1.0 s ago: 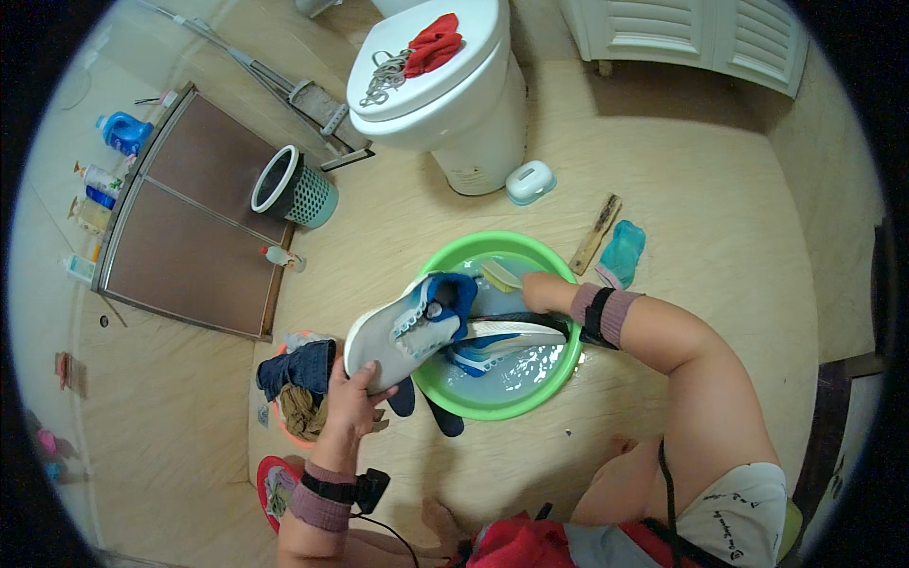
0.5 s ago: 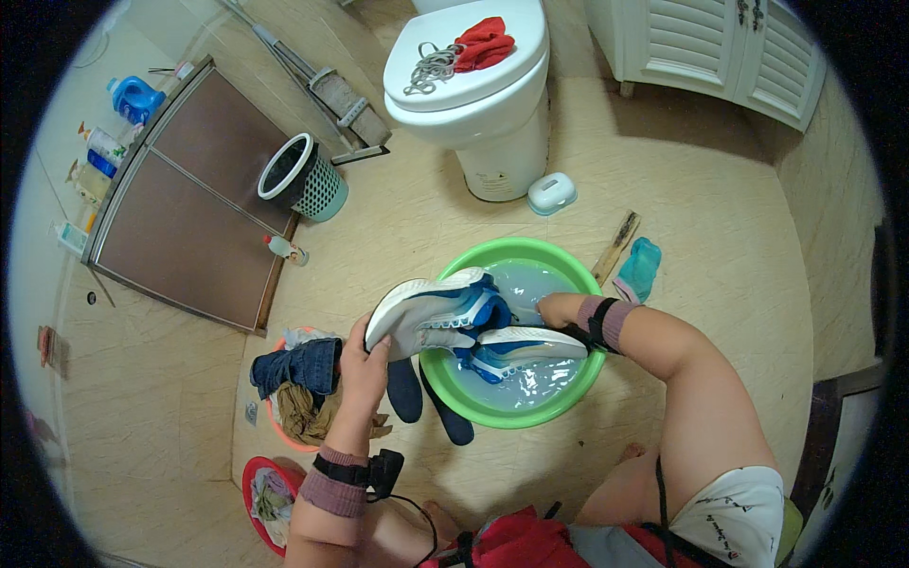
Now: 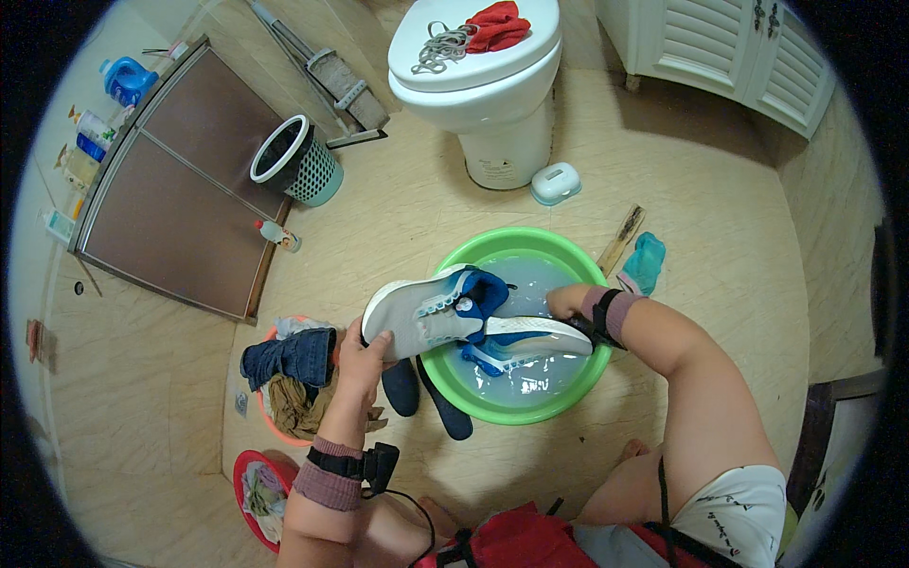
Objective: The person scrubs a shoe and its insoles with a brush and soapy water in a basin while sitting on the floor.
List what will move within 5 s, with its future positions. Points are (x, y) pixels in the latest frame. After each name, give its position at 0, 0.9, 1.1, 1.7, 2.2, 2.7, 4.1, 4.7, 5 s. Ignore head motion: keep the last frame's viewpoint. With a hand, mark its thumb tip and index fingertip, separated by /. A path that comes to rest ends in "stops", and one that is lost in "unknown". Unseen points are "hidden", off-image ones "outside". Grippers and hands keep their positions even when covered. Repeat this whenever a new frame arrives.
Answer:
blue and white sneaker: (430, 311) (442, 318) (460, 313) (456, 316) (450, 323) (451, 317) (442, 323) (450, 312) (451, 306)
pale scrub brush with yellow bristles: (508, 303) (454, 305) (504, 270) (536, 286) (474, 289) (532, 276) (455, 298) (512, 263) (432, 343)
left hand: (388, 334)/(376, 313) (417, 366)/(395, 322) (432, 374)/(418, 320) (417, 379)/(413, 329) (419, 378)/(409, 330) (430, 374)/(412, 326) (431, 372)/(410, 324) (441, 367)/(418, 315) (445, 367)/(421, 314)
right hand: (563, 317)/(560, 317) (487, 318)/(487, 315) (521, 290)/(523, 288) (548, 294)/(553, 298) (500, 306)/(507, 308) (546, 288)/(553, 290) (486, 309)/(485, 303) (538, 279)/(537, 280) (479, 356)/(460, 331)

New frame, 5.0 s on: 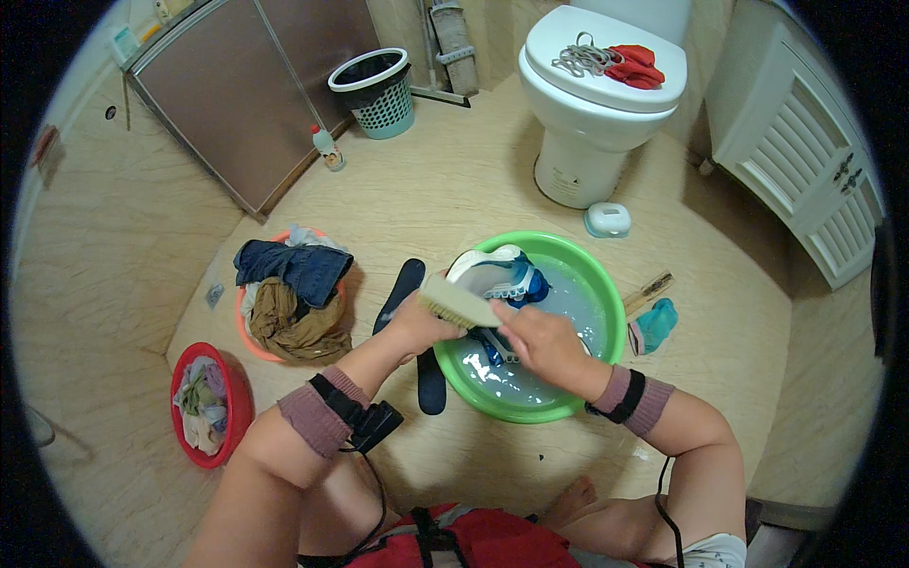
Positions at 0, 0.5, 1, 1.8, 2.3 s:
pale scrub brush with yellow bristles: (466, 305) (497, 280) (567, 297) (493, 271) (465, 293)
left hand: (464, 334)/(459, 276) (465, 327)/(459, 272) (467, 327)/(461, 270) (466, 302)/(461, 280) (458, 316)/(451, 282)
right hand: (504, 337)/(497, 306) (525, 312)/(520, 283) (572, 312)/(574, 316) (520, 295)/(515, 279) (499, 317)/(494, 298)

